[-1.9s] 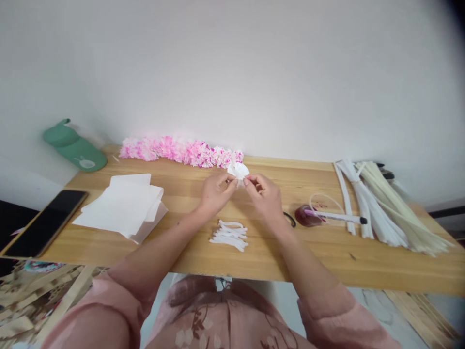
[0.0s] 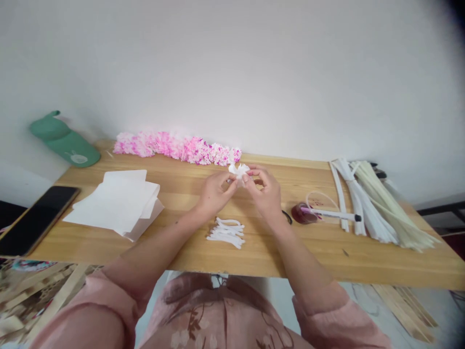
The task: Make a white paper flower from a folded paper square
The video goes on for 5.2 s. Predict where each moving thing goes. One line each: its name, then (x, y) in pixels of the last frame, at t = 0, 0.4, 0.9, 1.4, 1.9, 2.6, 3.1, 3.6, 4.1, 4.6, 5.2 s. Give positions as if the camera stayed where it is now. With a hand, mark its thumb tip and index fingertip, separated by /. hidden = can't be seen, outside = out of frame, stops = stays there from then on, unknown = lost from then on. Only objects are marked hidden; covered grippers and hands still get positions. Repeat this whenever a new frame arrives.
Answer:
left hand: (237, 181)/(238, 183) (235, 179)/(236, 183) (235, 179)/(235, 184) (236, 179)/(236, 185) (236, 179)/(236, 185) (233, 173)/(231, 178) (231, 170)/(229, 178) (240, 176)/(236, 177) (242, 185)/(241, 183) (232, 176)/(236, 166) (229, 178)/(231, 161)
right hand: (245, 177)/(246, 177) (242, 180)/(241, 182) (245, 177)/(245, 176) (242, 180)/(241, 182) (245, 176)/(246, 177) (256, 169)/(250, 173) (241, 180)/(245, 167) (251, 175)/(251, 166) (250, 176)/(250, 165) (244, 179)/(249, 165) (247, 178)/(245, 178)

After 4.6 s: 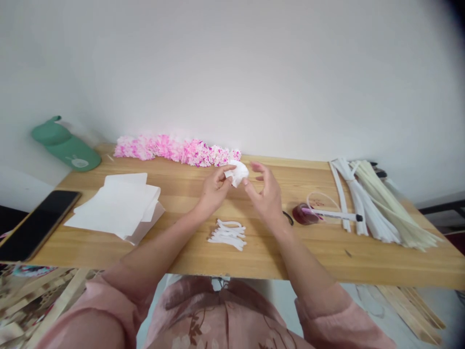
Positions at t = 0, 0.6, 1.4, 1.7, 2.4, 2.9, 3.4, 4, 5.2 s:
white tissue paper flower: (237, 173) (237, 174) (233, 171) (238, 174) (242, 174) (237, 175) (236, 175) (234, 176) (239, 182)
left hand: (232, 178)/(235, 167) (229, 180)/(231, 162) (229, 174)/(224, 157) (232, 181)/(231, 161) (236, 177)/(231, 158) (234, 175)/(230, 159) (235, 174)/(228, 159) (233, 175)/(227, 158) (236, 182)/(234, 189)
right hand: (244, 180)/(249, 166) (247, 179)/(245, 179) (248, 180)/(246, 182) (246, 180)/(250, 164) (265, 166)/(257, 169) (249, 179)/(243, 175) (258, 173)/(253, 169) (253, 177)/(251, 172) (243, 182)/(241, 176)

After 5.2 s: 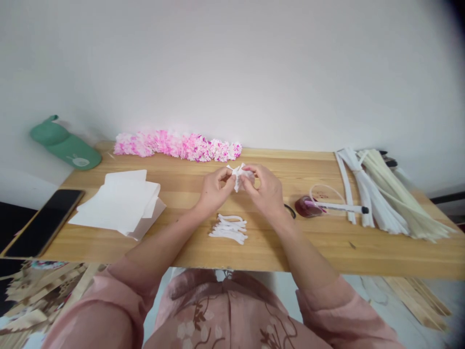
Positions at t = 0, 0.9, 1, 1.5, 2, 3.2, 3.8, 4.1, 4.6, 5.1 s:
left hand: (235, 176)/(234, 183) (233, 170)/(234, 178) (230, 167)/(231, 175) (228, 161)/(229, 165) (237, 175)/(231, 157) (229, 167)/(228, 157) (240, 177)/(241, 175) (237, 178)/(241, 178) (239, 176)/(238, 178) (239, 177)/(237, 180)
right hand: (243, 177)/(241, 170) (261, 162)/(256, 164) (261, 162)/(255, 162) (243, 175)/(250, 158) (250, 172)/(252, 158) (242, 176)/(239, 177) (244, 174)/(244, 174) (243, 175)/(242, 176) (242, 176)/(237, 176) (242, 178)/(238, 179)

